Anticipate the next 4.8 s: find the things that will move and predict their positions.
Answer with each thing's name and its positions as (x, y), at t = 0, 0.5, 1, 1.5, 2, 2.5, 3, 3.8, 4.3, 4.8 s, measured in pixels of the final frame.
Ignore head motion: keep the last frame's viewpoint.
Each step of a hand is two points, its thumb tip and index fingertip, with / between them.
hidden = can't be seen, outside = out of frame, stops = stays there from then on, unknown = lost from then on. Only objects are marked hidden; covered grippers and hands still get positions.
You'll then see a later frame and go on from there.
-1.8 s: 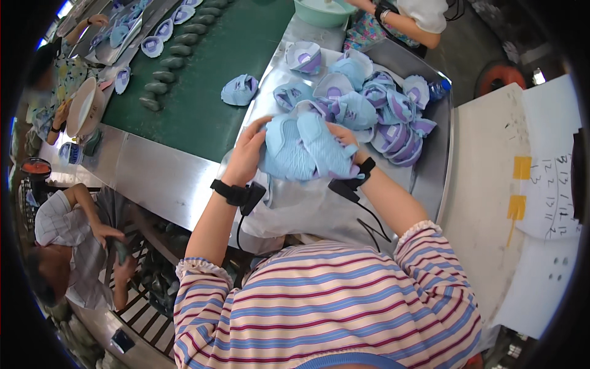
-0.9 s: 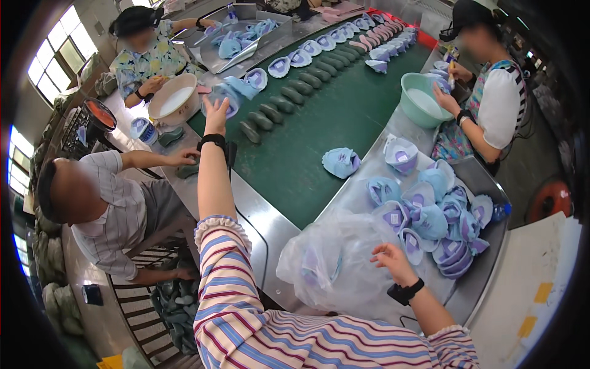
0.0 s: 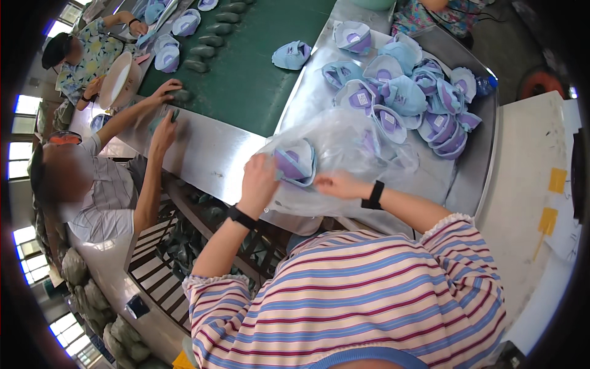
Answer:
blue and purple shoe upper: (295, 163) (291, 149) (337, 149) (342, 125) (170, 89) (257, 143) (258, 138) (299, 122) (412, 140) (482, 281)
empty clear plastic bag: (346, 161) (346, 161) (346, 161) (346, 161) (340, 175) (369, 173) (362, 175) (392, 217) (392, 217) (381, 189)
left hand: (285, 179)/(274, 160) (282, 158)/(282, 145) (318, 165)/(322, 146) (325, 145)/(327, 125) (320, 228)/(329, 229) (327, 224)/(331, 206) (250, 143)/(247, 133) (283, 137)/(304, 130) (365, 176)/(380, 172) (334, 207)/(352, 189)
right hand: (321, 188)/(315, 184) (345, 170)/(346, 151) (356, 142)/(335, 129) (388, 129)/(382, 112) (398, 170)/(403, 151) (474, 142)/(470, 140) (451, 137)/(457, 121) (336, 183)/(342, 145) (427, 170)/(414, 149) (461, 302)/(468, 296)

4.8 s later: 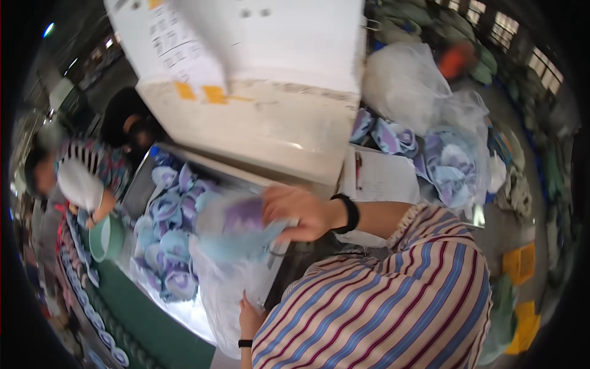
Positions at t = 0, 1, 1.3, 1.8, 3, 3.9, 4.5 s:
blue and purple shoe upper: (240, 226) (343, 231) hidden hidden hidden hidden hidden
empty clear plastic bag: (230, 286) (235, 244) (235, 243) (230, 247) (192, 290) (451, 171) (481, 99)
left hand: (265, 311)/(248, 296) (243, 291)/(221, 278) (252, 286)/(241, 278) (241, 291)/(233, 288) (295, 290)/(279, 267) (389, 205)/(393, 191) (405, 105)/(406, 92)
right hand: (284, 231)/(276, 222) (373, 229)/(364, 226) (394, 251)/(392, 248) (408, 243)/(409, 245) (245, 265)/(219, 250) (404, 193)/(388, 168) (458, 116)/(465, 121)

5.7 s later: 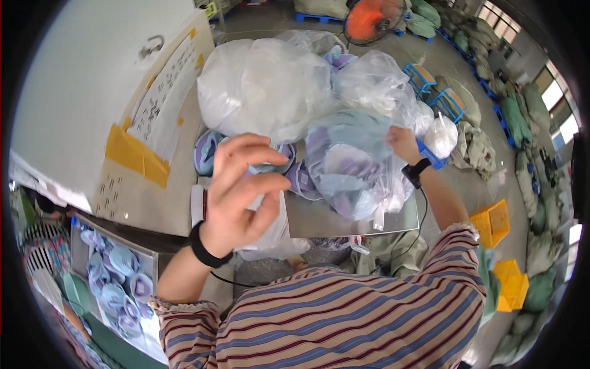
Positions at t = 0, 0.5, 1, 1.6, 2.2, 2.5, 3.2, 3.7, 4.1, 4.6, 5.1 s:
clear bag full of shoe uppers: (355, 164) (370, 171) (118, 350) outside (144, 357) (153, 353) (150, 355) outside outside outside outside
blue and purple shoe upper: hidden hidden (133, 313) (133, 313) (133, 313) (133, 313) (133, 313) (131, 294) (112, 339) hidden hidden
left hand: (273, 191)/(282, 187) (245, 260)/(230, 226) (161, 344)/(139, 291) outside/(169, 365) outside (126, 358)/(120, 358) outside outside outside outside outside
right hand: (388, 142)/(389, 135) (481, 21)/(480, 16) unknown

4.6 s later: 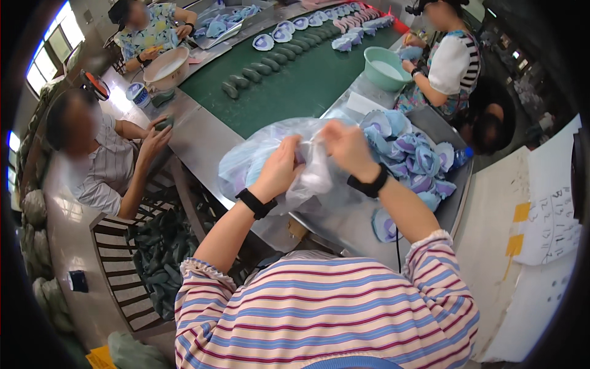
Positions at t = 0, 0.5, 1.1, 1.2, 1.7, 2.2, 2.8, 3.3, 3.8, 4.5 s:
clear bag full of shoe uppers: (286, 161) (303, 166) (321, 161) (322, 160) (315, 153) (326, 164) (311, 167) (305, 165) (302, 161) (304, 156)
left hand: (300, 161)/(301, 145) (305, 115)/(304, 121) (315, 155)/(322, 127) (314, 160)/(319, 137) (302, 179)/(300, 172) (233, 156)/(225, 137) (246, 170)/(238, 137) (236, 136)/(246, 140) (244, 183)/(245, 171) (222, 187)/(223, 185)
right hand: (326, 134)/(329, 134) (331, 155)/(340, 146) (372, 119)/(372, 112) (391, 111)/(389, 106) (352, 147)/(351, 140) (421, 151)/(429, 150) (390, 156)/(401, 128) (376, 141)/(371, 142) (364, 173)/(366, 152) (382, 191)/(379, 172)

